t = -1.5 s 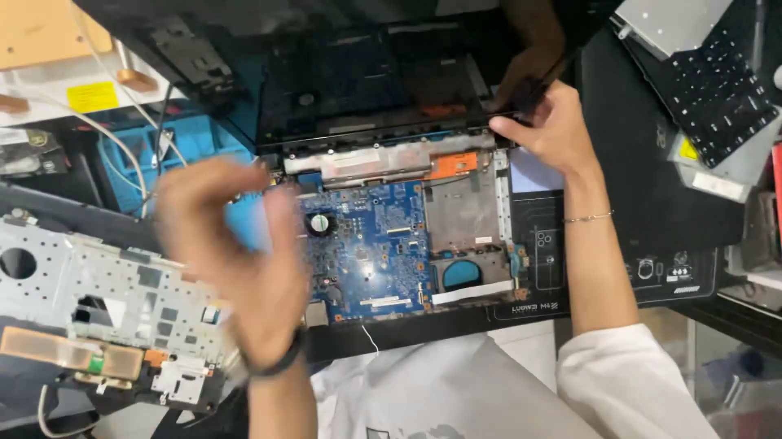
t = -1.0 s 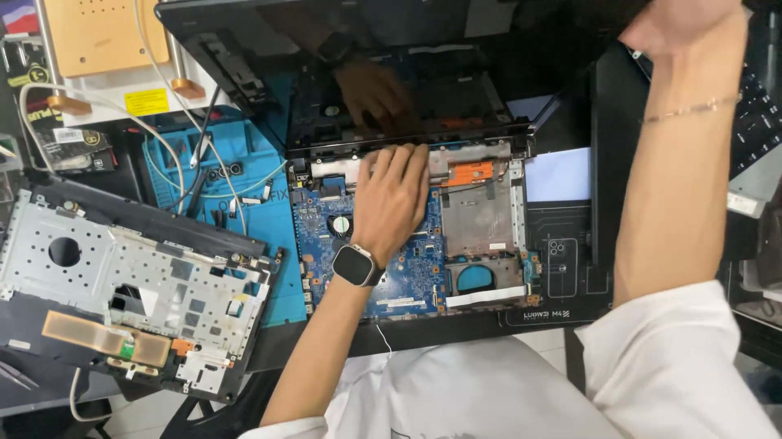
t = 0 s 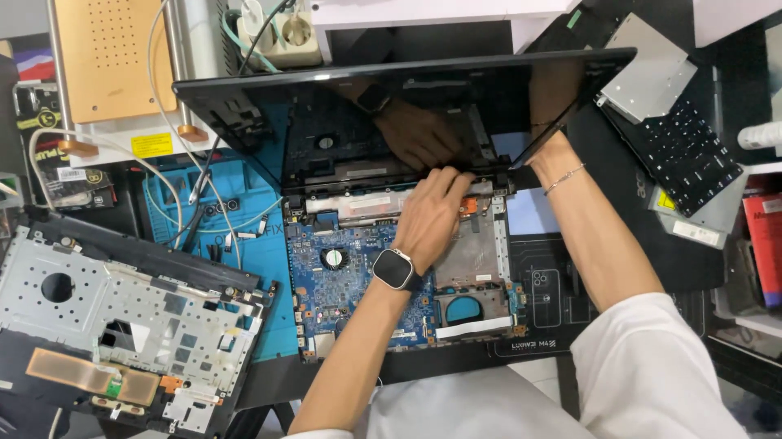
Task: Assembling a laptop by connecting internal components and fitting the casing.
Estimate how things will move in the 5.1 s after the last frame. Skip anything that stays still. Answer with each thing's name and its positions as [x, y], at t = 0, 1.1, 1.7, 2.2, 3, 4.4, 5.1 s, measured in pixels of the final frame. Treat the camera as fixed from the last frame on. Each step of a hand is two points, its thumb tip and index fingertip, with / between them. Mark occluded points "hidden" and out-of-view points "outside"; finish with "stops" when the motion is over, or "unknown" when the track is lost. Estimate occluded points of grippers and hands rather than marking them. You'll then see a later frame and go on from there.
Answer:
black Acer laptop: [401, 201] [398, 203] [402, 213] [400, 208] [403, 179] [410, 186] [410, 176]
laptop palmrest cover with touchpad: [128, 332] [128, 332] [128, 332] [128, 332] [128, 332] [128, 332] [146, 316]
left hand: [453, 208]/[470, 178] [370, 186]/[379, 164] [344, 194]/[348, 178] [361, 192]/[359, 172] [481, 206]/[488, 177] [365, 252]/[345, 215] [253, 336]/[243, 302]
right hand: [518, 83]/[498, 85] [413, 112]/[396, 107] [412, 162]/[392, 158] [458, 127]/[443, 132] [529, 84]/[506, 95] [388, 281]/[397, 233] [389, 281]/[397, 231]

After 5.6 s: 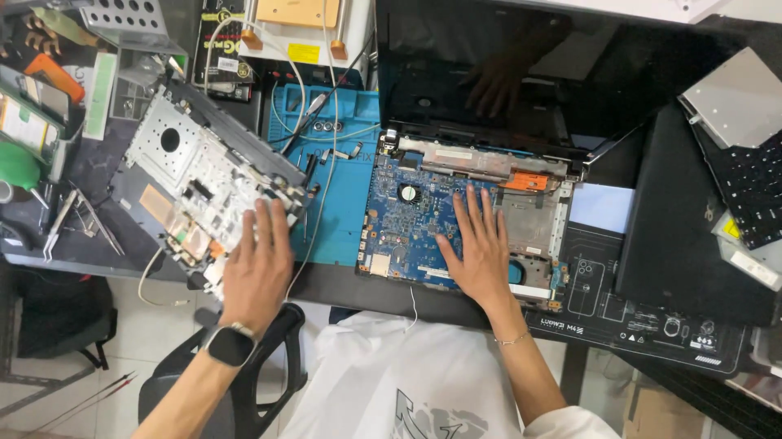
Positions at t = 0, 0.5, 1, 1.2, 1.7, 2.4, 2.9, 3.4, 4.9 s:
laptop palmrest cover with touchpad: [210, 193] [80, 190] [421, 229] [465, 227] [470, 231] [480, 227] [497, 205] [479, 227] [461, 230]
left hand: [271, 243]/[271, 201] [90, 226]/[74, 201] [322, 195]/[324, 182] [382, 178]/[381, 168] [389, 178]/[369, 159] [386, 264]/[425, 235] [381, 245]/[429, 196] [377, 283]/[423, 235] [384, 133]/[374, 145]
right hand: [438, 236]/[457, 195] [444, 237]/[458, 201] [565, 241]/[564, 213] [579, 231]/[596, 208] [582, 213]/[595, 198] [599, 204]/[596, 193] [698, 292]/[613, 232] [618, 319]/[595, 258] [584, 174]/[583, 186]

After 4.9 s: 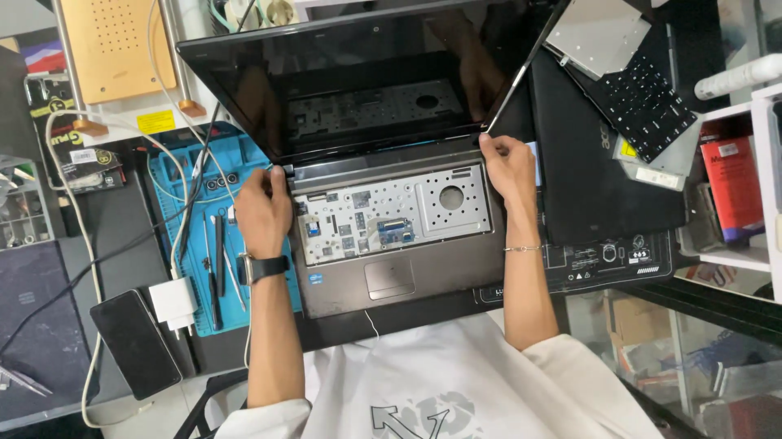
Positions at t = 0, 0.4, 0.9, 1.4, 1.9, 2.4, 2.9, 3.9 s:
black Acer laptop: [385, 159] [390, 156] [386, 164] [387, 166] [388, 167] [387, 173] [396, 181] [400, 203]
laptop palmrest cover with touchpad: [393, 232] [397, 229] [395, 230] [397, 236] [398, 238] [393, 247] [404, 257] [403, 263]
left hand: [276, 171]/[274, 184] [278, 177]/[285, 183] [274, 182]/[286, 188] [279, 193]/[279, 183] [284, 220]/[299, 216] [277, 212]/[292, 225] [331, 300]/[306, 258] [375, 328]/[378, 291]
right hand: [482, 138]/[487, 148] [495, 142]/[490, 145] [490, 142]/[483, 148] [471, 154]/[470, 146] [486, 155]/[475, 165] [479, 234]/[472, 219] [491, 247]/[480, 236] [561, 280]/[553, 230]

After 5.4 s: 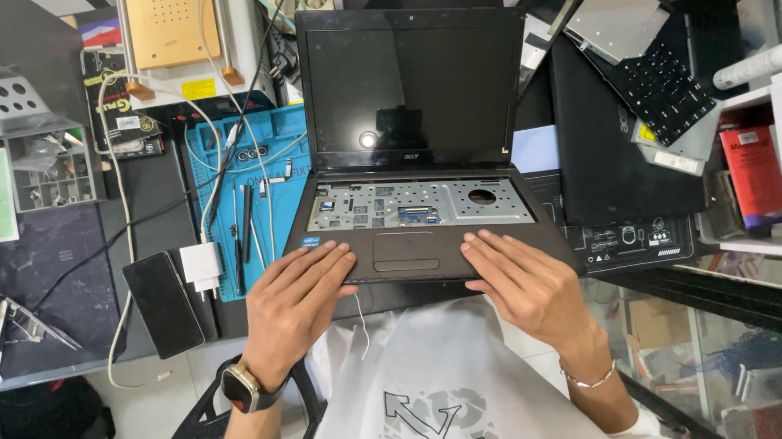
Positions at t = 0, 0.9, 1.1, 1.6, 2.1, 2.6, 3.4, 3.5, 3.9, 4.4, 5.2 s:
black Acer laptop: [413, 156] [411, 154] [407, 151] [407, 151] [409, 150] [409, 153] [408, 157] [408, 157] [409, 156] [401, 159] [392, 158]
laptop palmrest cover with touchpad: [418, 222] [416, 216] [410, 207] [411, 213] [413, 212] [412, 213] [411, 211] [411, 210] [412, 210] [407, 213] [401, 207]
thin white wire: [364, 327] [364, 327] [364, 327] [364, 327] [364, 327] [364, 327] [364, 327] [364, 327] [364, 327] [340, 308] [338, 277]
left hand: [355, 284]/[351, 252] [324, 271]/[325, 242] [305, 246]/[306, 227] [327, 268]/[318, 251] [406, 301]/[423, 278] [410, 297]/[421, 272] [359, 292]/[366, 270] [364, 294]/[366, 275] [311, 313]/[328, 309] [358, 305]/[347, 293] [355, 280]/[358, 274]
right hand: [468, 279]/[467, 245] [463, 271]/[464, 223] [464, 248]/[462, 209] [460, 270]/[460, 223] [462, 274]/[462, 226] [459, 271]/[467, 226] [459, 266]/[469, 226] [457, 268]/[468, 225] [460, 269]/[469, 227] [463, 263]/[469, 227] [460, 252]/[464, 219]

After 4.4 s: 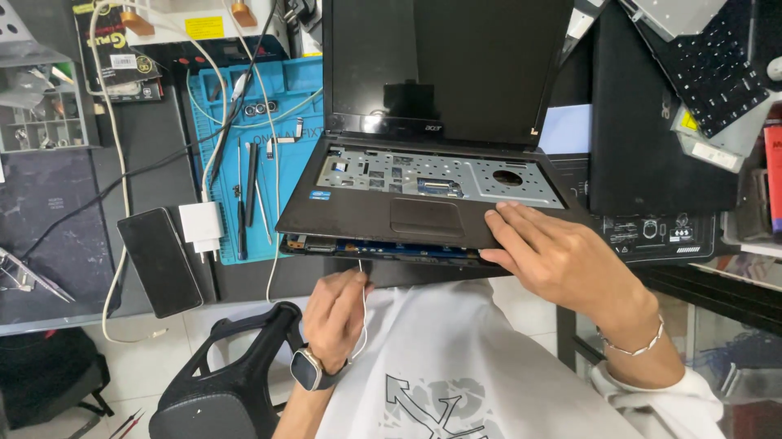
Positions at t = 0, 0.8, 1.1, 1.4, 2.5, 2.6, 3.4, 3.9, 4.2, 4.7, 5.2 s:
black Acer laptop: [430, 134] [421, 133] [419, 134] [417, 132] [419, 130] [417, 128] [412, 117] [412, 118] [414, 120] [414, 132] [425, 146]
laptop palmrest cover with touchpad: [430, 195] [426, 188] [422, 187] [421, 181] [413, 177] [411, 172] [401, 149] [398, 146] [399, 148] [401, 173] [418, 197]
thin white wire: [364, 299] [367, 258] [363, 259] [339, 255] [327, 242] [341, 229] [319, 198] [357, 193] [376, 186] [383, 202] [379, 238]
left hand: [366, 287]/[357, 275] [364, 261]/[369, 255] [374, 255]/[371, 253] [358, 267]/[370, 270] [332, 246]/[350, 239] [338, 237]/[355, 240] [311, 222]/[339, 218] [352, 209]/[371, 212] [377, 202]/[389, 206] [387, 207]/[388, 226] [384, 244]/[382, 247]
right hand: [487, 254]/[498, 216] [486, 242]/[494, 207] [485, 242]/[493, 207] [489, 228]/[496, 200] [481, 223]/[489, 192] [484, 220]/[492, 186] [491, 197]/[499, 166] [491, 193]/[498, 160] [491, 193]/[498, 161] [479, 221]/[486, 187] [469, 261]/[482, 208]

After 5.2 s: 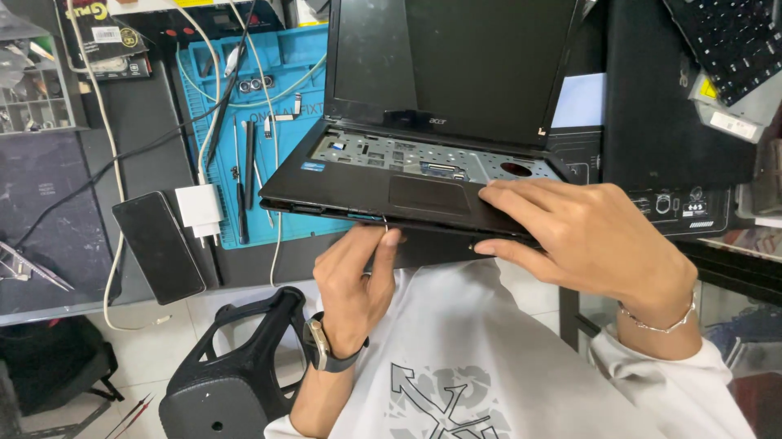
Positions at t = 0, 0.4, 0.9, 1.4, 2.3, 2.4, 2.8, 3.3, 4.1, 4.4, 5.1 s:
black Acer laptop: [435, 124] [439, 125] [445, 124] [449, 120] [448, 108] [447, 108] [442, 113] [447, 114] [448, 133] [449, 168] [463, 162]
laptop palmrest cover with touchpad: [428, 180] [434, 181] [437, 179] [439, 177] [439, 174] [439, 174] [433, 180] [434, 182] [430, 187] [426, 202] [436, 215]
thin white wire: [386, 226] [374, 244] [383, 260] stops
left hand: [392, 231]/[390, 235] [388, 240]/[359, 241] [354, 244]/[349, 240] [396, 268]/[368, 220] [380, 258]/[378, 233] [374, 256]/[377, 232] [374, 263]/[375, 241] [375, 259]/[364, 247] [370, 258]/[368, 249] [365, 261]/[367, 260] [377, 274]/[371, 267]
right hand: [483, 249]/[496, 191] [492, 243]/[498, 201] [492, 243]/[499, 204] [490, 244]/[499, 205] [487, 253]/[492, 205] [488, 256]/[491, 211] [483, 259]/[487, 215] [476, 264]/[482, 218] [470, 245]/[482, 213] [473, 241]/[484, 219] [472, 271]/[484, 242]

